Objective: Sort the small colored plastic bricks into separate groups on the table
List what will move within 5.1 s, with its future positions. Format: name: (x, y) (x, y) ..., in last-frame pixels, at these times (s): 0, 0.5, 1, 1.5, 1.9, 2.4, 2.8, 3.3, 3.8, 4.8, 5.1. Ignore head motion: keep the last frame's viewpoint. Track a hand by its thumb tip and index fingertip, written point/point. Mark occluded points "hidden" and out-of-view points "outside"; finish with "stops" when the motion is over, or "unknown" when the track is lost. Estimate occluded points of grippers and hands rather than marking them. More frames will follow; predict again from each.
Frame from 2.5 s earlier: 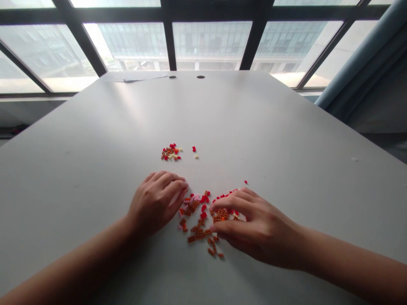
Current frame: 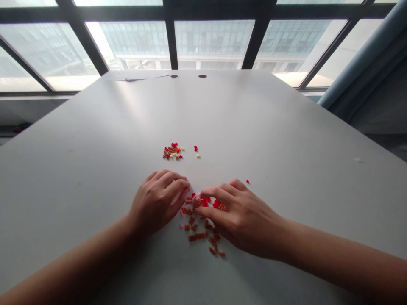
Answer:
pile of mixed brown, red and yellow bricks: (207, 220) (209, 220) (210, 220) (211, 220) (217, 220) (218, 219) (211, 219) (212, 219) (219, 218) stops
left hand: (185, 188)/(188, 188) (183, 185)/(187, 186) (183, 185)/(187, 186) (179, 182)/(185, 180) (180, 184)/(186, 182) stops
right hand: (208, 214)/(199, 211) (208, 209)/(209, 213) (210, 212)/(208, 214) (211, 208)/(211, 210) (214, 191)/(207, 191) (219, 194)/(214, 198) (218, 238)/(220, 247) (221, 233)/(223, 242) (245, 214)/(235, 214) (248, 210)/(226, 203) (248, 209)/(231, 210)

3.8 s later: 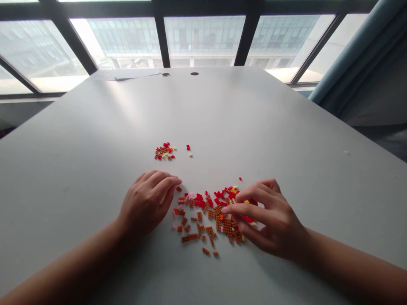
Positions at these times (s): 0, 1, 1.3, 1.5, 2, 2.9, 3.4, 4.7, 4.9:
right hand: (238, 212)/(228, 213) (241, 208)/(219, 202) (241, 207)/(225, 209) (237, 209)/(226, 212) (239, 208)/(226, 213) (248, 214)/(235, 225) (252, 217)/(239, 229) (249, 198)/(245, 214) (247, 199)/(237, 208)

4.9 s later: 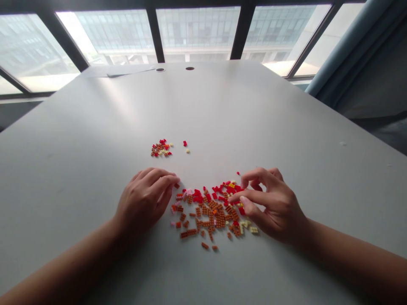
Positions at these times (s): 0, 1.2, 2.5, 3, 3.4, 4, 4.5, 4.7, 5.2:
right hand: (244, 193)/(234, 203) (238, 190)/(229, 193) (195, 146)/(192, 147) (187, 152)/(187, 146) (185, 147)/(186, 140) (188, 146)/(184, 141) (231, 170)/(227, 171) (231, 166)/(228, 167) (230, 169)/(226, 170)

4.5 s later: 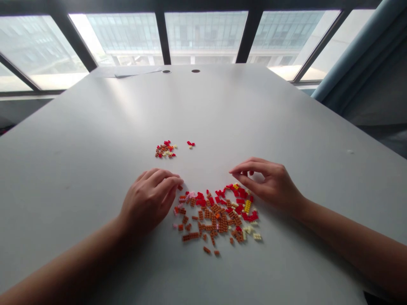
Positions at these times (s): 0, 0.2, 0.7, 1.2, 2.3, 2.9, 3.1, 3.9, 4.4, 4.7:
left hand: (175, 186)/(182, 184) (175, 186)/(182, 184) (175, 186)/(182, 186) (175, 186)/(182, 184) (186, 233)/(191, 229) (187, 221)/(194, 222) (190, 217)/(192, 216) (198, 260)/(213, 230) (201, 263)/(213, 218) (201, 268)/(215, 217)
right hand: (235, 174)/(230, 175) (235, 170)/(231, 171) (233, 173)/(229, 174) (230, 178)/(222, 174) (229, 184)/(219, 175) stops

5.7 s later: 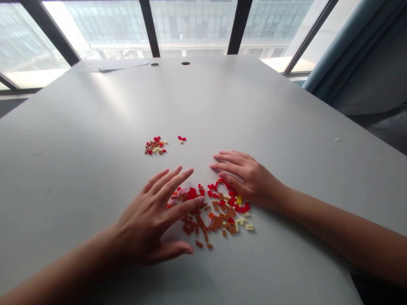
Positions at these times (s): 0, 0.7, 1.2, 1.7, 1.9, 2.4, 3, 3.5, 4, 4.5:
left hand: (193, 249)/(203, 199) (190, 249)/(205, 198) (190, 239)/(203, 195) (189, 241)/(204, 198) (189, 240)/(207, 201) (189, 240)/(204, 196) (191, 240)/(202, 200) (190, 240)/(202, 197) (190, 234)/(202, 198) (172, 201)/(188, 199)
right hand: (221, 173)/(210, 168) (221, 172)/(210, 167) (221, 173)/(210, 167) (223, 172)/(210, 163) (229, 197)/(209, 164) (217, 192)/(210, 162) (216, 184)/(209, 169) (216, 179)/(211, 170) (230, 173)/(213, 171) (231, 177)/(213, 174)

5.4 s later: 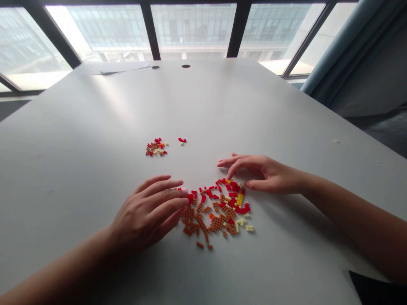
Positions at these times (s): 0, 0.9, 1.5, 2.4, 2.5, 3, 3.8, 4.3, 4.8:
left hand: (182, 209)/(190, 204) (177, 200)/(183, 198) (182, 205)/(191, 200) (179, 200)/(182, 202) (179, 200)/(182, 202) (175, 192)/(179, 192) (178, 196)/(185, 195) (174, 196)/(177, 197) (183, 192)/(183, 195)
right hand: (241, 185)/(229, 182) (235, 188)/(221, 177) (236, 189)/(219, 175) stops

